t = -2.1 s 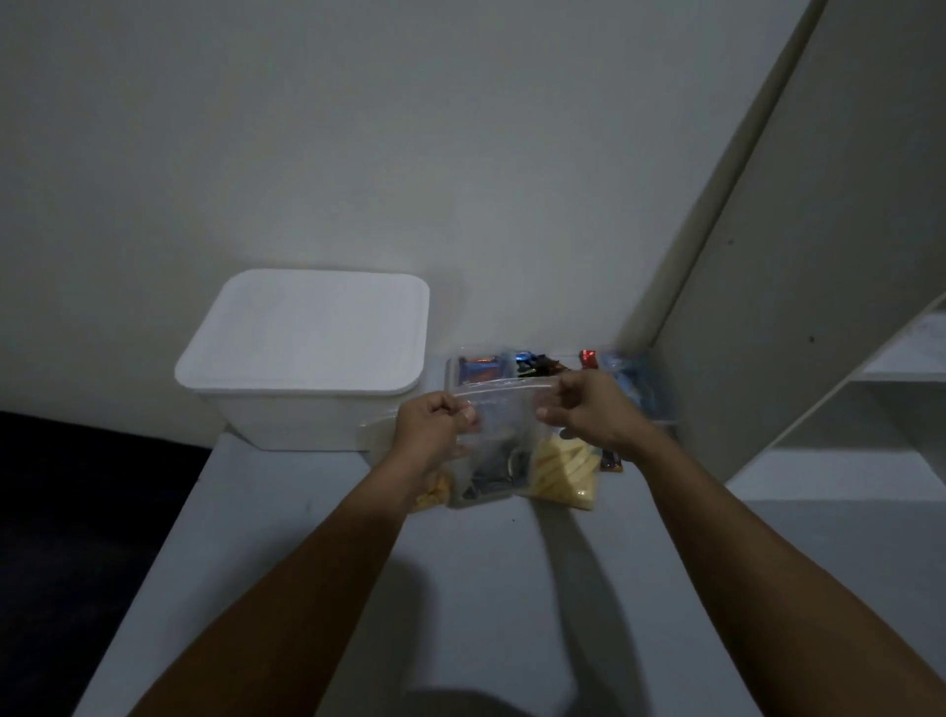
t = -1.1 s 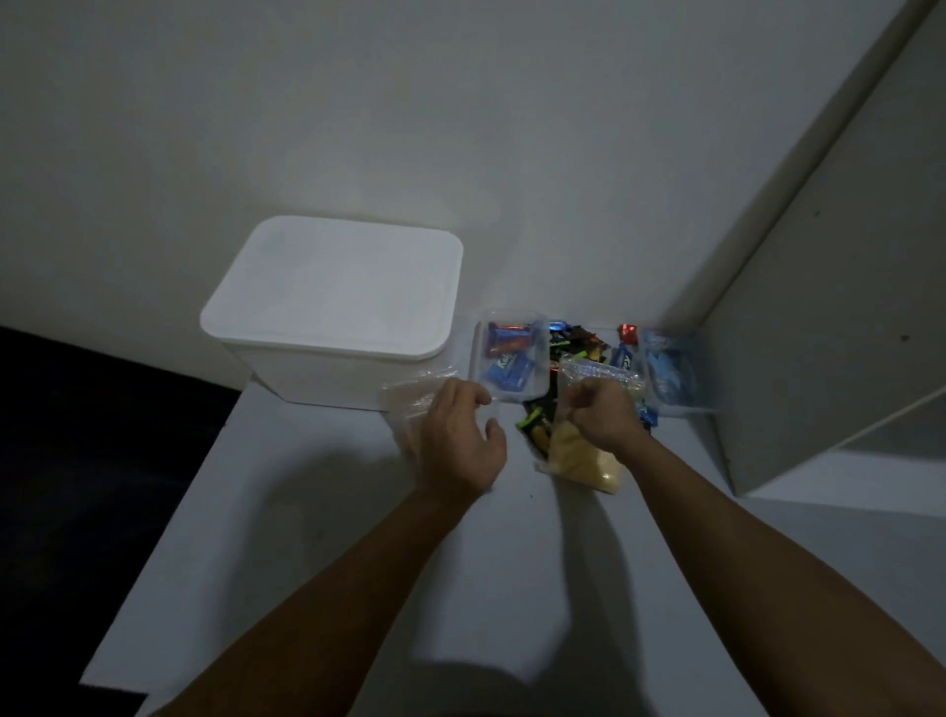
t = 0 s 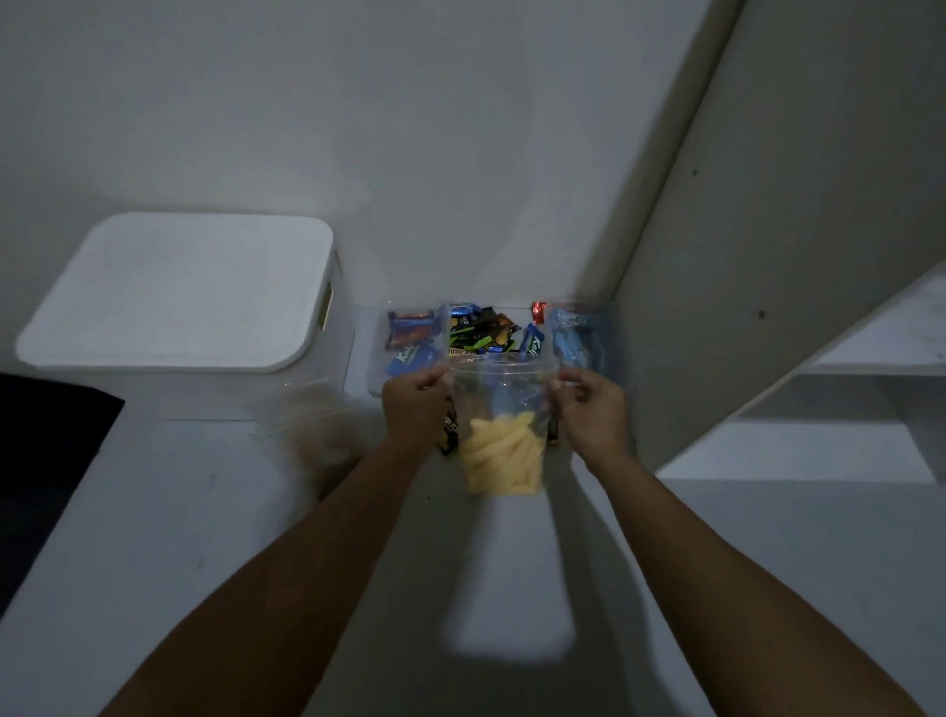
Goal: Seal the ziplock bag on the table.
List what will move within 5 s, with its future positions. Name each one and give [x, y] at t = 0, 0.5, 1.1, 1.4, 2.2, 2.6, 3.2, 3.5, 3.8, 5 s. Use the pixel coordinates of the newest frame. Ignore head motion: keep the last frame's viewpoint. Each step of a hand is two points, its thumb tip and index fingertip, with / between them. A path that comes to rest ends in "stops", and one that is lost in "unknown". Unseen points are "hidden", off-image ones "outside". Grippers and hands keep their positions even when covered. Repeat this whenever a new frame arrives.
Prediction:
ziplock bag of yellow sticks: [503, 436] [447, 471] [344, 601] [318, 664] [270, 702] [265, 711] [272, 712] [289, 686] [311, 650] [342, 564]
left hand: [446, 383]/[442, 374] [410, 379]/[413, 367] [356, 397]/[349, 385] [356, 431]/[341, 422] [362, 474]/[344, 459] [363, 478]/[345, 468] [349, 483]/[329, 485] [351, 485]/[341, 488] [309, 460]/[315, 462] [329, 475]/[341, 480]
right hand: [556, 383]/[553, 375] [541, 394]/[540, 387] [495, 427]/[499, 430] [488, 448]/[481, 456] [406, 485]/[436, 466] [390, 502]/[413, 477] [380, 496]/[397, 455] [396, 489]/[420, 480] [434, 510]/[452, 490] [419, 481]/[413, 490]

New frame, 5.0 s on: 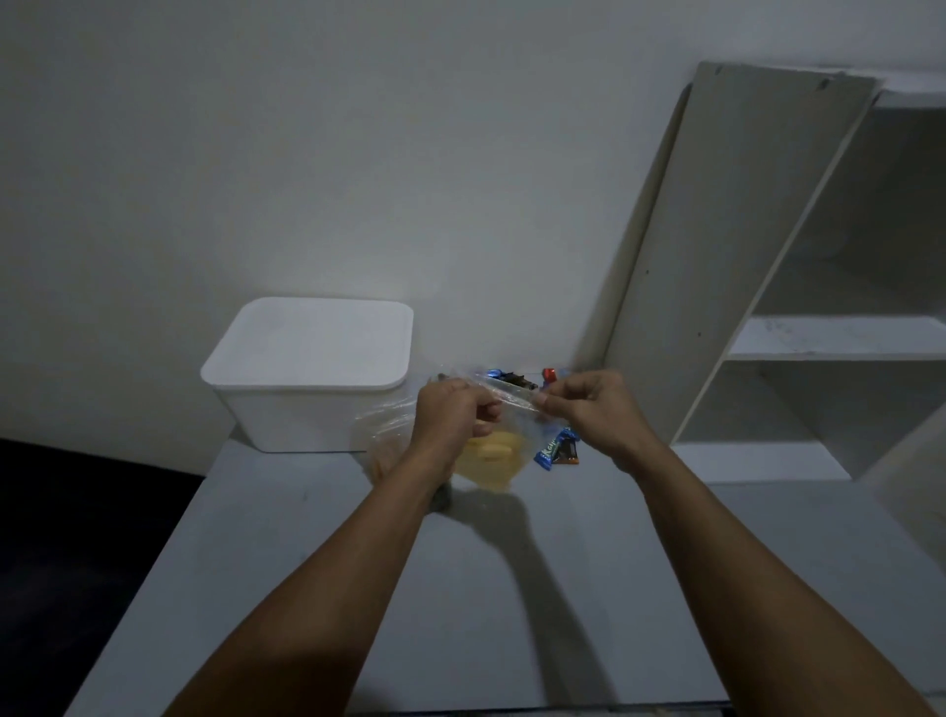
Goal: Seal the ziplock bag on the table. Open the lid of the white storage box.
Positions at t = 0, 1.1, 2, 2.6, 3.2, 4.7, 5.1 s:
ziplock bag of yellow sticks: [495, 446] [441, 486] stops
white storage box lid: [315, 343] [315, 343] [314, 338] [307, 335] [302, 322] [231, 485] [259, 539]
left hand: [486, 396]/[495, 396] [400, 462]/[401, 451] [221, 373]/[218, 381] [206, 364]/[203, 356] [209, 323]/[198, 324] [92, 435]/[102, 488] [178, 500]/[160, 537]
right hand: [537, 397]/[534, 402] [470, 432]/[468, 436] [399, 365]/[405, 370] [400, 358]/[415, 356] [401, 335]/[412, 342] [318, 467]/[331, 467] [345, 524]/[367, 515]

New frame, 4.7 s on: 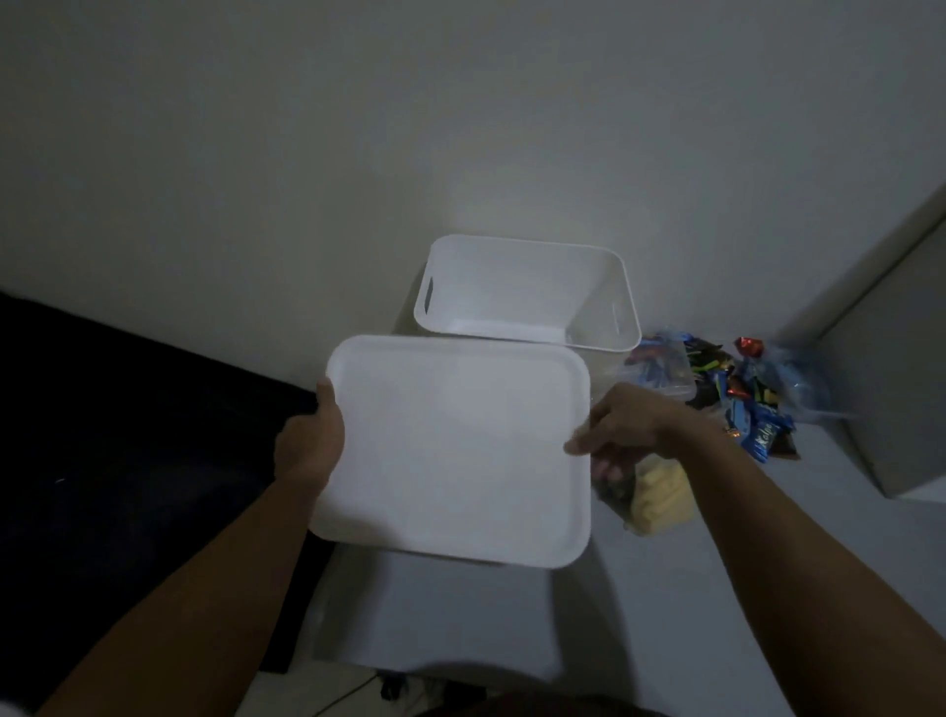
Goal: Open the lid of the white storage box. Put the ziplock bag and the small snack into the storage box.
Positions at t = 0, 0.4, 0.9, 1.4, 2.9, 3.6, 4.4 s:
white storage box lid: [455, 448] [461, 499] [474, 510] [481, 512] stops
ziplock bag of orange snacks: [605, 467] [605, 467] [605, 467] [594, 432] [596, 384] [585, 274] [557, 332]
ziplock bag of golden brown snacks: [580, 414] [580, 414] [580, 414] [584, 407] [687, 351] [671, 246] [618, 278]
left hand: [321, 379]/[316, 430] [391, 452]/[366, 483] [418, 460]/[378, 463] [563, 399]/[550, 380] [610, 322]/[614, 324] [577, 208]/[578, 218] [575, 288]/[576, 302]
right hand: [577, 451]/[583, 449] [566, 503]/[582, 494] [564, 493]/[575, 480] [648, 359]/[643, 361] [706, 312]/[685, 309] [697, 193]/[684, 197] [596, 289]/[595, 297]

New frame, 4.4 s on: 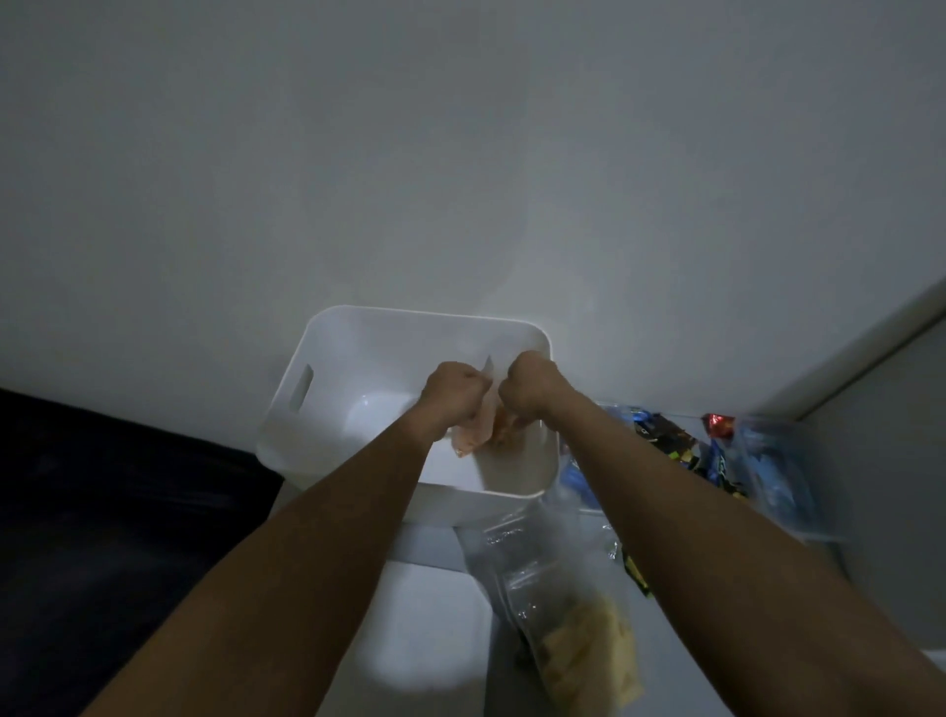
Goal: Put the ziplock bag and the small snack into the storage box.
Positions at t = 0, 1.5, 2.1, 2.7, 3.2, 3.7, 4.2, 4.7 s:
ziplock bag of dark snacks: [500, 577] [500, 577] [497, 657] [477, 436] [468, 458] [469, 472] [463, 471] hidden
ziplock bag of yellow sticks: [581, 639] [581, 639] [664, 627] [556, 364] [507, 454] [510, 457] [511, 459] [516, 443]
ziplock bag of orange snacks: [473, 429] [489, 411] stops
ziplock bag of golden brown snacks: [507, 420] [556, 570] [556, 570] [556, 570] hidden hidden hidden hidden
left hand: [486, 384]/[490, 399] [487, 541]/[478, 546] [541, 593]/[534, 592] [483, 320]/[469, 333] [475, 434]/[465, 454] [483, 467]/[494, 458] [491, 470]/[486, 461] [520, 433]/[519, 429]
right hand: [509, 391]/[509, 399] [594, 583]/[576, 532] [732, 591]/[710, 585] [616, 310]/[609, 322] [519, 435]/[529, 422] [523, 445]/[525, 417] [517, 426]/[539, 399] [621, 437]/[634, 431]

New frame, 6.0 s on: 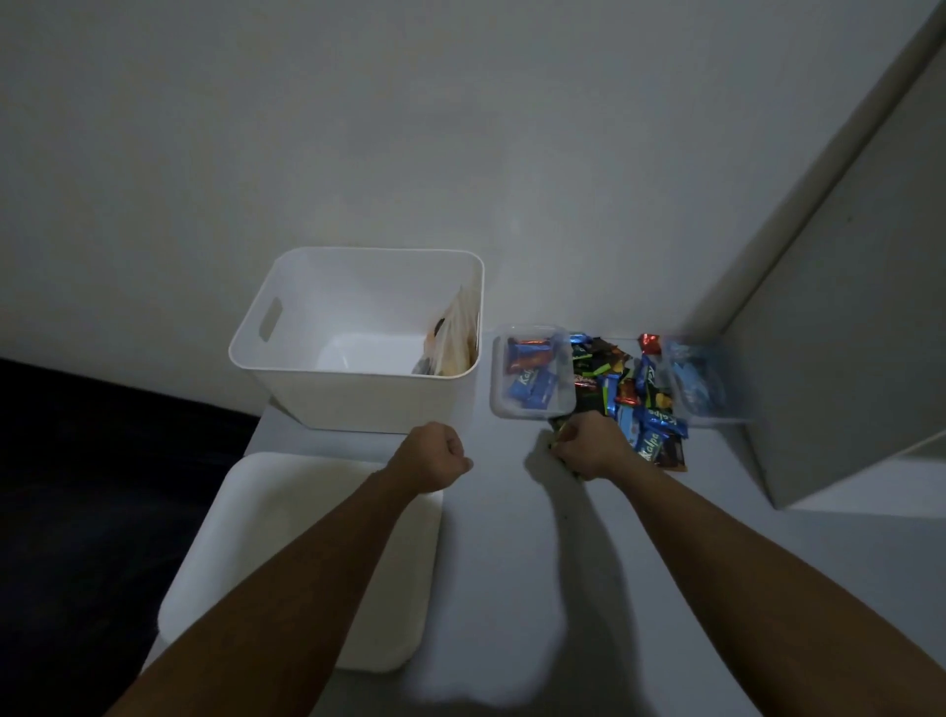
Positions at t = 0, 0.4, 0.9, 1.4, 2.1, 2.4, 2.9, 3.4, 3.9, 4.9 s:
clear container of light blue packets: [702, 381] [702, 381] [696, 371] [682, 369] [536, 358] [536, 358] [577, 294] [424, 240] [345, 322] [327, 346]
clear container of blue and red packets: [532, 371] [532, 371] [532, 371] [532, 371] [532, 371] [539, 401] [581, 349] [421, 306] [344, 370] [368, 359]
left hand: [470, 463]/[459, 465] [518, 424]/[505, 408] [654, 396]/[648, 389] [650, 392]/[656, 388] [517, 362]/[497, 366] [520, 367]/[513, 365] [552, 284]/[552, 297] [386, 236]/[388, 248] [306, 324]/[314, 332] [294, 289]/[280, 268]
right hand: [560, 447]/[560, 452] [616, 417]/[623, 421] [697, 400]/[727, 397] [711, 375]/[723, 388] [568, 370]/[569, 371] [559, 372]/[559, 366] [607, 296]/[604, 306] [445, 248]/[455, 260] [354, 331]/[365, 337] [351, 305]/[376, 320]

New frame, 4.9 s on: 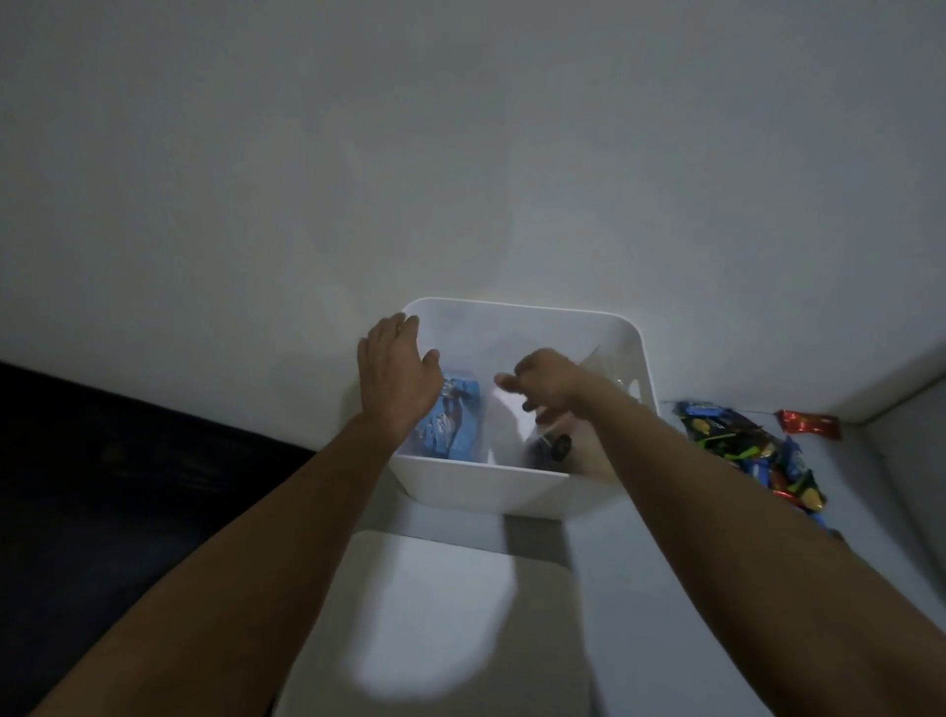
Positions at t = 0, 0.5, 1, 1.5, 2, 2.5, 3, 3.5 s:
bunch of green-black and brown snack packets: [739, 550] [739, 550] [758, 539] [728, 537] [728, 537] [795, 441] [537, 374] [539, 448]
bunch of blue and brown snack packets: [840, 569] [840, 569] [841, 564] [829, 553] [847, 552] [871, 419] [620, 348] [553, 411]
left hand: [432, 354]/[413, 326] [725, 403]/[710, 379] [801, 588]/[748, 501] [758, 571]/[738, 531] [739, 582]/[737, 542] [812, 456]/[793, 405] [553, 378]/[536, 363] [531, 353]/[534, 380]
right hand: [495, 377]/[514, 391] [753, 386]/[743, 387] [832, 589]/[819, 501] [807, 573]/[805, 539] [840, 570]/[840, 540] [825, 438]/[839, 401] [607, 365]/[609, 330] [616, 341]/[613, 327]

